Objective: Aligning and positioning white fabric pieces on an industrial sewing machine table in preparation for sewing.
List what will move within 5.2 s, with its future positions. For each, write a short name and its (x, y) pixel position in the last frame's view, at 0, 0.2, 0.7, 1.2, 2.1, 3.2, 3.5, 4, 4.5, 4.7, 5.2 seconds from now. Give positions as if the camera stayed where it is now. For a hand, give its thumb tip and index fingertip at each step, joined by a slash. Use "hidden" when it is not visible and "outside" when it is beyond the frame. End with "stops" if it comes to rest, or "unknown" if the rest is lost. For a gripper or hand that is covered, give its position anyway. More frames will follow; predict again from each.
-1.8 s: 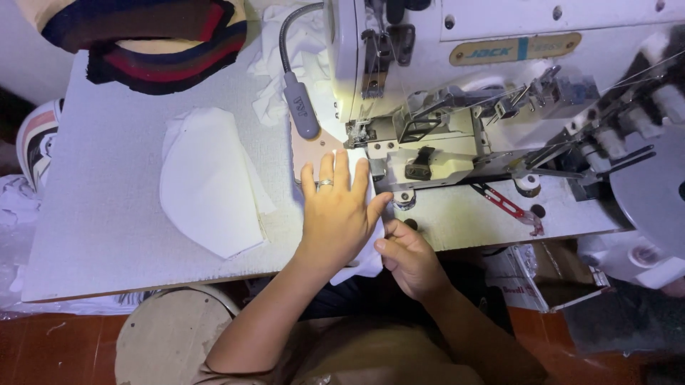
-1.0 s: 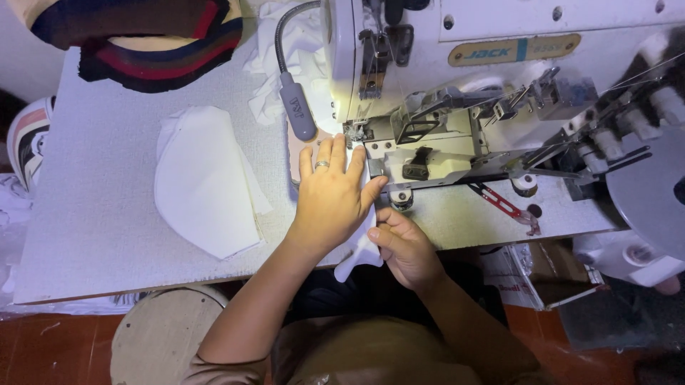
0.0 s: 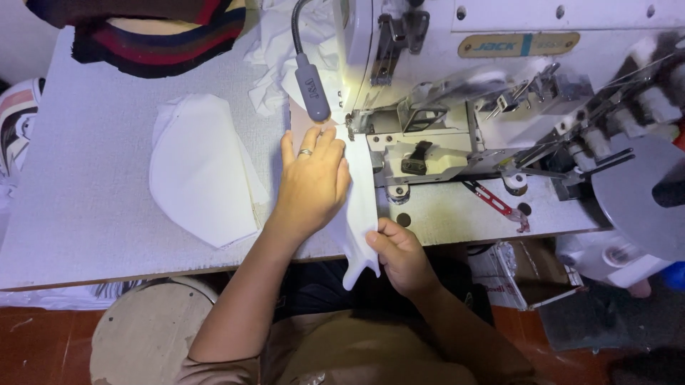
white fabric sleeve piece: (353, 201) (351, 192) (342, 182) (340, 198) (340, 193) (337, 162) (328, 137) (321, 98) (314, 102) stops
left hand: (346, 157)/(343, 147) (336, 146)/(338, 136) (332, 244)/(339, 212) (343, 261)/(348, 240) (357, 281)/(362, 275) (334, 139)/(322, 121) (318, 111)/(324, 89) (301, 79)/(311, 77) (233, 228)/(230, 237) (242, 240)/(237, 242) (223, 233)/(220, 242)
right hand: (370, 233)/(364, 237) (365, 218)/(357, 219) (355, 233)/(353, 236) (372, 261)/(373, 271) (365, 267)/(367, 270) (360, 215)/(357, 212) (360, 173)/(353, 173) (355, 173)/(358, 153) (346, 235)/(351, 219) (348, 235)/(352, 223) (292, 237)/(283, 221)

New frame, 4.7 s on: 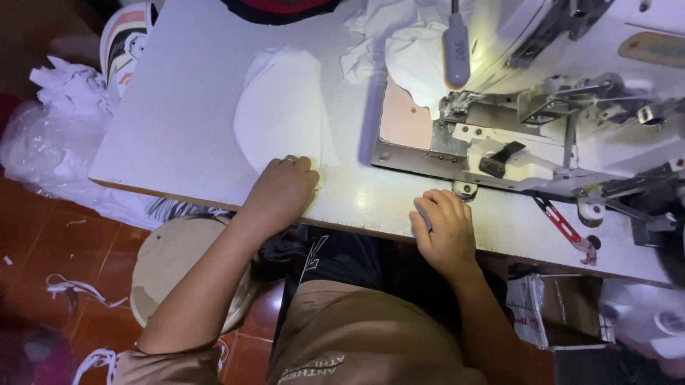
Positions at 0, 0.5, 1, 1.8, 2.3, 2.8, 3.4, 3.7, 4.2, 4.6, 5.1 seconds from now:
white fabric sleeve piece: (280, 113) (280, 115) (320, 223) (439, 211) (434, 207) stops
left hand: (311, 188)/(305, 190) (301, 176)/(296, 183) (293, 194)/(288, 202) (377, 221)/(378, 211) (382, 227)/(376, 223) (377, 216)/(370, 218) (377, 219)/(370, 221) (375, 220)/(370, 222) (372, 222)/(370, 221) (374, 225)/(372, 228) (379, 228)/(377, 225)
right hand: (411, 211)/(417, 201) (362, 196)/(359, 179) (394, 220)/(378, 206) (480, 251)/(499, 225) (450, 244)/(452, 241) (452, 231)/(450, 232) stops

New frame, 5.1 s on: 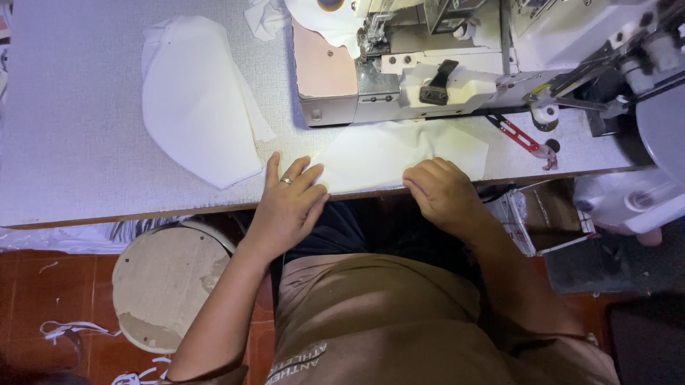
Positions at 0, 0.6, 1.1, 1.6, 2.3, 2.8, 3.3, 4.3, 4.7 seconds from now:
white fabric sleeve piece: (383, 156) (383, 155) (385, 155) (391, 156) (355, 156) (371, 164) (369, 153) (368, 152) (350, 176)
left hand: (328, 195)/(325, 192) (327, 183)/(319, 191) (330, 196)/(329, 187) (346, 198)/(344, 202) (362, 65)/(367, 73) (407, 114)/(379, 76) (411, 102)/(381, 62) (404, 105)/(372, 64) (346, 107)/(341, 111)
right hand: (406, 180)/(404, 180) (406, 176)/(407, 179) (409, 175)/(404, 177) (395, 190)/(399, 187) (376, 170)/(376, 171) (376, 172)/(375, 166) (378, 155)/(376, 149) (375, 150)/(372, 144) (377, 191)/(365, 174)

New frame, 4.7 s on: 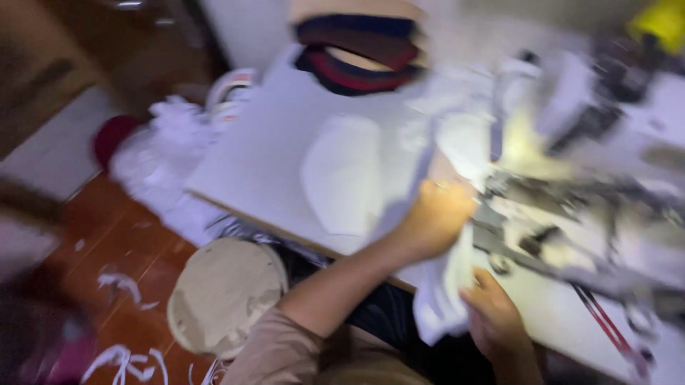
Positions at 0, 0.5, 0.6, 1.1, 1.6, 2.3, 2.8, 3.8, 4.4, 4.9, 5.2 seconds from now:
white fabric sleeve piece: (447, 269) (480, 260) (495, 268) (474, 269) (466, 267) (466, 264) (468, 264) (495, 270) (450, 263) (485, 264) (492, 264)
left hand: (472, 218)/(466, 219) (419, 226)/(439, 215) (420, 240)/(432, 240) (422, 289)/(425, 261) (409, 277)/(410, 265) (411, 261)/(401, 262) (413, 260)/(402, 261) (456, 269)/(447, 270) (488, 197)/(490, 202) (532, 244)/(520, 210) (543, 243)/(522, 206)
right hand: (463, 294)/(456, 276) (580, 279)/(578, 268) (566, 306)/(564, 295) (509, 310)/(530, 301) (478, 309)/(487, 294) (494, 294)/(493, 298) (496, 292)/(496, 296) (476, 297)/(490, 292) (467, 280)/(461, 285) (485, 276)/(476, 277) (493, 278)/(484, 279)

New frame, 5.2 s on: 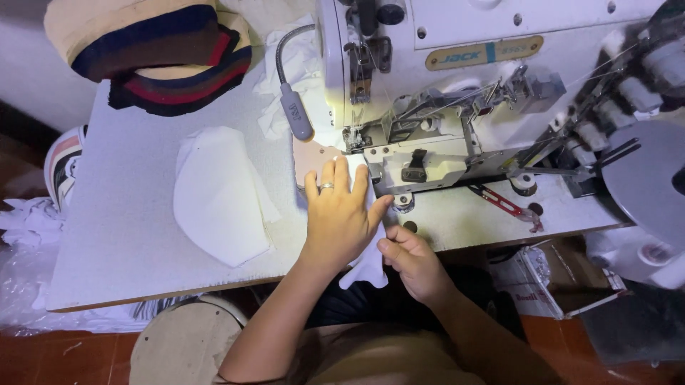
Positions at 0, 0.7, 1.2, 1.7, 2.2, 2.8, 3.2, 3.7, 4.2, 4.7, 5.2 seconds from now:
white fabric sleeve piece: (368, 233) (362, 220) (358, 221) (352, 201) (338, 185) (326, 187) (330, 194) (326, 193) (321, 197) (333, 185) (331, 155)
left hand: (392, 196)/(362, 167) (387, 178)/(362, 155) (382, 179)/(358, 154) (342, 167)/(338, 162) (318, 138)/(327, 128) (358, 253)/(358, 224) (359, 254)/(357, 230) (356, 265)/(357, 258) (358, 246)/(348, 225) (338, 180)/(330, 165) (332, 136)/(326, 124)
right hand: (380, 240)/(374, 245) (375, 226)/(371, 232) (367, 235)/(370, 232) (371, 243)/(368, 250) (359, 212)/(357, 212) (367, 249)/(368, 258) (373, 253)/(372, 258) (369, 256)/(364, 259) (361, 267)/(354, 263) (363, 246)/(354, 238) (356, 193)/(352, 190)

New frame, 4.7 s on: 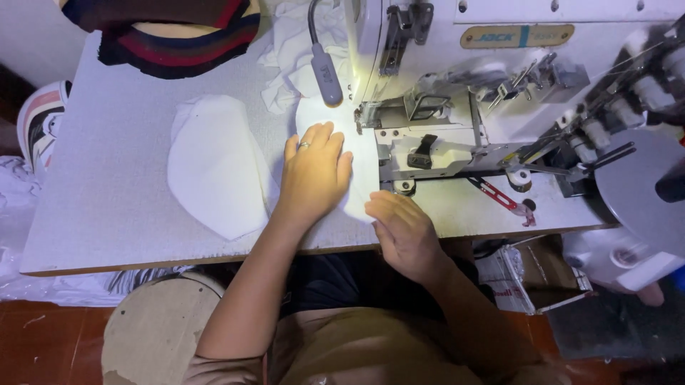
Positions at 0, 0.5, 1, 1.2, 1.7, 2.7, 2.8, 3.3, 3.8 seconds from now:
white fabric sleeve piece: (347, 156) (345, 126) (333, 94) (332, 84) (317, 86) (320, 91) stops
white fabric sleeve piece: (216, 169) (216, 169) (216, 169) (216, 169) (216, 169) (216, 169) (216, 169) (217, 161) (211, 155)
left hand: (350, 152)/(342, 138) (345, 109)/(338, 98) (333, 85)/(336, 76) (331, 74)/(334, 77) (353, 24)/(331, 22) (239, 211)/(237, 207) (250, 223)/(249, 222) (249, 215)/(243, 225) (223, 209)/(225, 223)
right hand: (373, 218)/(365, 210) (371, 166)/(366, 162) (361, 153)/(368, 138) (372, 186)/(377, 165) (396, 207)/(401, 196) (357, 223)/(357, 216) (357, 224)/(356, 219) (302, 237)/(296, 226) (250, 197)/(235, 188)

